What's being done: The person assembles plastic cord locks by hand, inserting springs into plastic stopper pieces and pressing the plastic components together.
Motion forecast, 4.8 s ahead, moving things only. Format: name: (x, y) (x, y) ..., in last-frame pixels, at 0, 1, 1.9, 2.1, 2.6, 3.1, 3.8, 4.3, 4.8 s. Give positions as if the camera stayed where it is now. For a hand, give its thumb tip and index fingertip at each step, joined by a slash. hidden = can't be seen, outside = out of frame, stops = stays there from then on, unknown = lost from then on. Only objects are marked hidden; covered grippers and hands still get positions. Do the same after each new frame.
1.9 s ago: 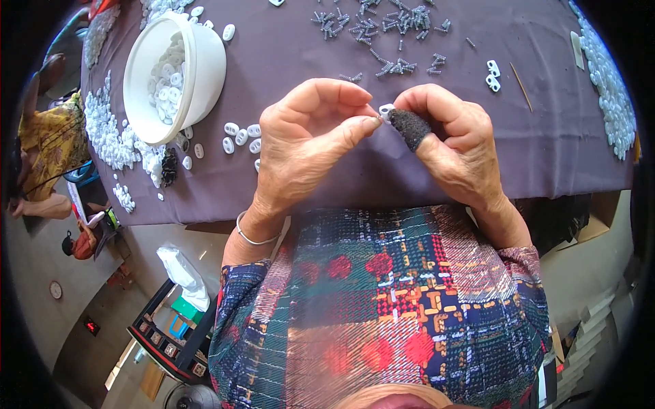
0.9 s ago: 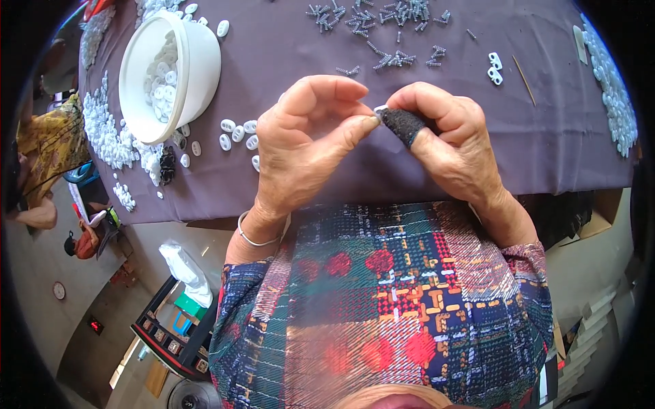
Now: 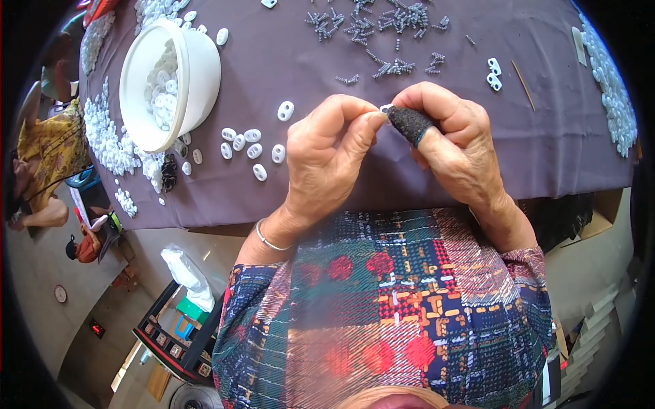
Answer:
white two-hole cord lock plunger: (387, 109) (393, 107) (399, 107) (405, 104) (401, 108) (402, 112) stops
white oval cord lock housing: (286, 110) (286, 110) (286, 110) (286, 110) (298, 99) (330, 77) (322, 93) (333, 111) (295, 86)
left hand: (379, 118)/(376, 116) (382, 113)/(381, 113) (384, 124)/(370, 107) (311, 118)/(291, 102) (297, 104)/(288, 95) (291, 90)/(279, 83) (316, 91)/(313, 80) (326, 108)/(325, 89) (293, 90)/(285, 79)
right hand: (416, 119)/(397, 111) (417, 121)/(406, 107) (416, 120)/(400, 113) (418, 114)/(405, 108) (409, 110)/(403, 111) (416, 126)/(403, 114) (424, 132)/(407, 116) (416, 118)/(405, 113) (419, 130)/(407, 116)

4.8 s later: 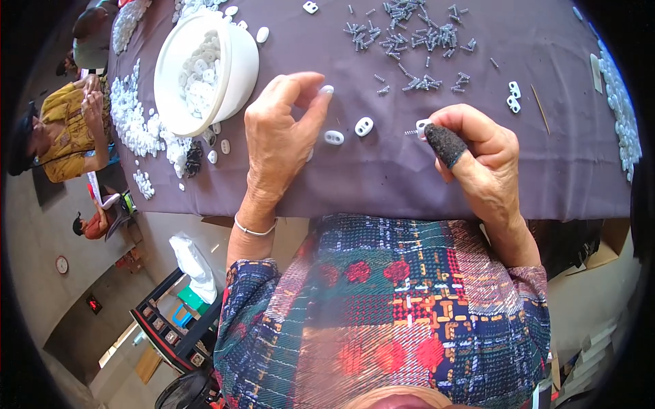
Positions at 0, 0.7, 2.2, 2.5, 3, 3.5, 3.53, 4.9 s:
white two-hole cord lock plunger: (423, 128) (413, 129) (407, 133) (408, 133) (405, 135) stops
white oval cord lock housing: (326, 92) (379, 130) (397, 139) (397, 140) (396, 142) (396, 142) (396, 141) (402, 145)
left hand: (324, 95)/(318, 84) (373, 131)/(373, 126) (393, 139)/(391, 131) (391, 138)/(393, 131) (390, 141)/(388, 133) (390, 140)/(388, 129) (391, 140)/(389, 131) (393, 145)/(394, 141)
right hand: (438, 144)/(428, 130) (428, 139)/(421, 132) (428, 150)/(420, 134) (428, 149)/(421, 136) (423, 148)/(417, 141) (424, 144)/(413, 143) (423, 144)/(413, 143) (415, 167)/(409, 135)

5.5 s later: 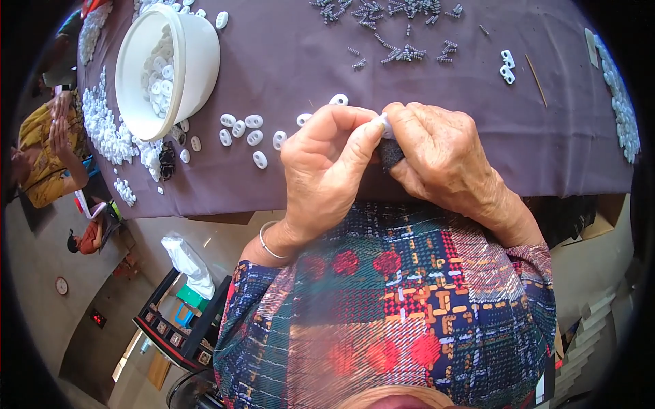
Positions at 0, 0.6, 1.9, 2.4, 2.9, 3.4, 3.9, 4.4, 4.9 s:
white oval cord lock housing: (339, 101) (339, 101) (339, 101) (359, 98) (346, 95) (358, 102) (348, 107) stops
small metal spring: (358, 63) (358, 63) (358, 63) (358, 63) (368, 44) (368, 47) (374, 60) (373, 74) (371, 71)
right hand: (397, 145)/(394, 119) (398, 147)/(393, 113) (413, 116)/(399, 88) (432, 125)/(408, 94) (406, 54)/(385, 33) (415, 59)/(390, 38) (392, 58)/(388, 58) (391, 56)/(385, 61) (386, 71)/(387, 71)

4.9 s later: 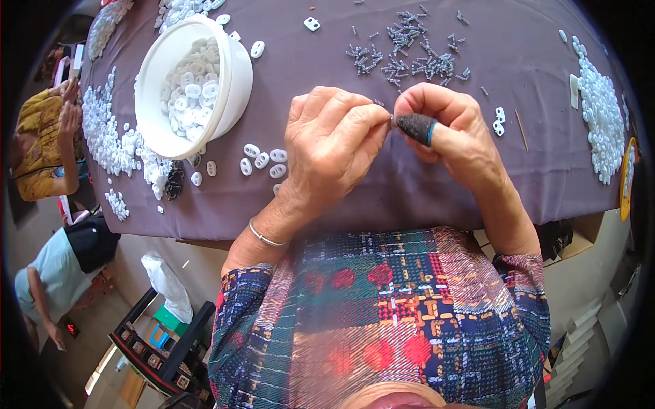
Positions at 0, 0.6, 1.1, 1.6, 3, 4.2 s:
small metal spring: (392, 121) (402, 131) (402, 126) (401, 131) (395, 127) hidden
left hand: (378, 125)/(379, 116) (386, 138)/(390, 127) (383, 133)/(391, 121) (390, 135)/(388, 127) (385, 134)/(381, 126) (446, 151)/(437, 149)
right hand: (402, 120)/(401, 119) (427, 150)/(412, 127) (424, 149)/(412, 125) (418, 143)/(408, 124) (427, 137)/(422, 121) (368, 6)/outside

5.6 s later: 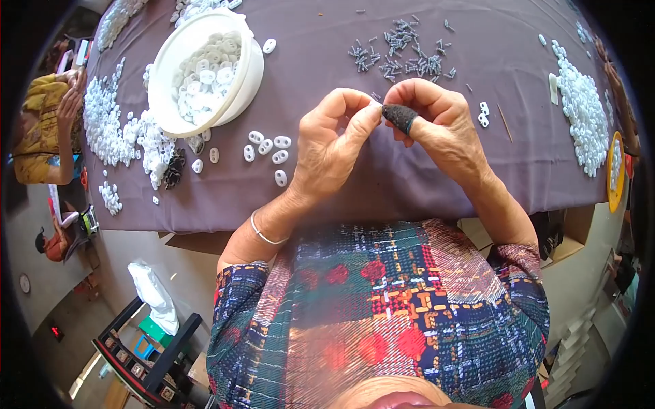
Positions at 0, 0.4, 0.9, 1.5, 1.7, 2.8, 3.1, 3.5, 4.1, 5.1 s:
white two-hole cord lock plunger: (382, 108) (380, 110) (383, 119) (389, 114) (412, 98) (397, 112) (394, 122) (393, 117) (396, 120) (388, 119)
left hand: (374, 110)/(373, 105) (375, 113)/(375, 118) (365, 114)/(371, 125) (372, 128)/(365, 124) (348, 109)/(344, 105) (376, 115)/(376, 107) (381, 122)/(383, 111) (379, 123)/(377, 107) (379, 127)/(374, 105) (375, 126)/(370, 109)
right hand: (399, 119)/(387, 108) (393, 120)/(388, 112) (394, 117)/(392, 121) (404, 127)/(398, 115) (428, 114)/(419, 98) (418, 131)/(410, 115) (415, 139)/(406, 121) (415, 131)/(404, 118) (423, 140)/(406, 120) (409, 132)/(398, 120)

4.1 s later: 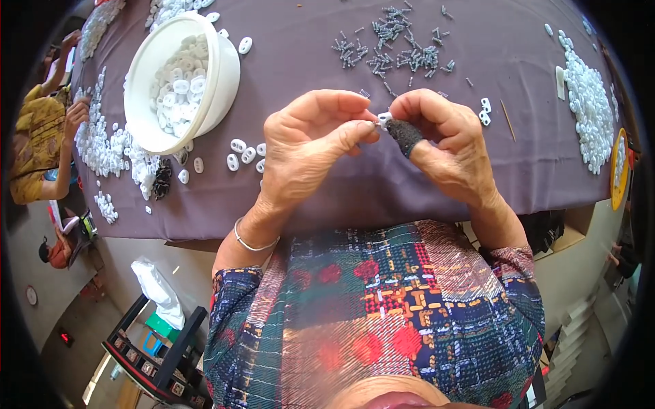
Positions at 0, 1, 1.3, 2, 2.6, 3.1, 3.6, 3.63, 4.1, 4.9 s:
white oval cord lock housing: (342, 138) (342, 138) (342, 138) (342, 138) (342, 138) (342, 138) (342, 138) (342, 138) (342, 138) (336, 123)
white two-hole cord lock plunger: (385, 120) (376, 121) (375, 116) (377, 115) (380, 115) (384, 114) (371, 100) (373, 99) (385, 98) (379, 104)
small metal spring: (377, 125) (371, 124) (371, 122) (373, 119) hidden hidden hidden hidden (372, 103) (366, 108)
left hand: (366, 127)/(362, 102) (362, 125)/(357, 106) (363, 126)/(356, 103) (366, 127)/(361, 116) (364, 123)/(359, 117) (369, 126)/(364, 121) (361, 112)/(355, 111) (361, 110)/(356, 108) (325, 94)/(326, 91) (340, 132)/(336, 119)
right hand: (416, 139)/(398, 117) (401, 130)/(388, 116) (392, 123)/(382, 114) (400, 121)/(387, 110) (396, 132)/(387, 120) (398, 125)/(394, 118) (388, 112)/(381, 110) (388, 107)/(381, 109) (396, 103)/(389, 109) (395, 109)/(386, 111)

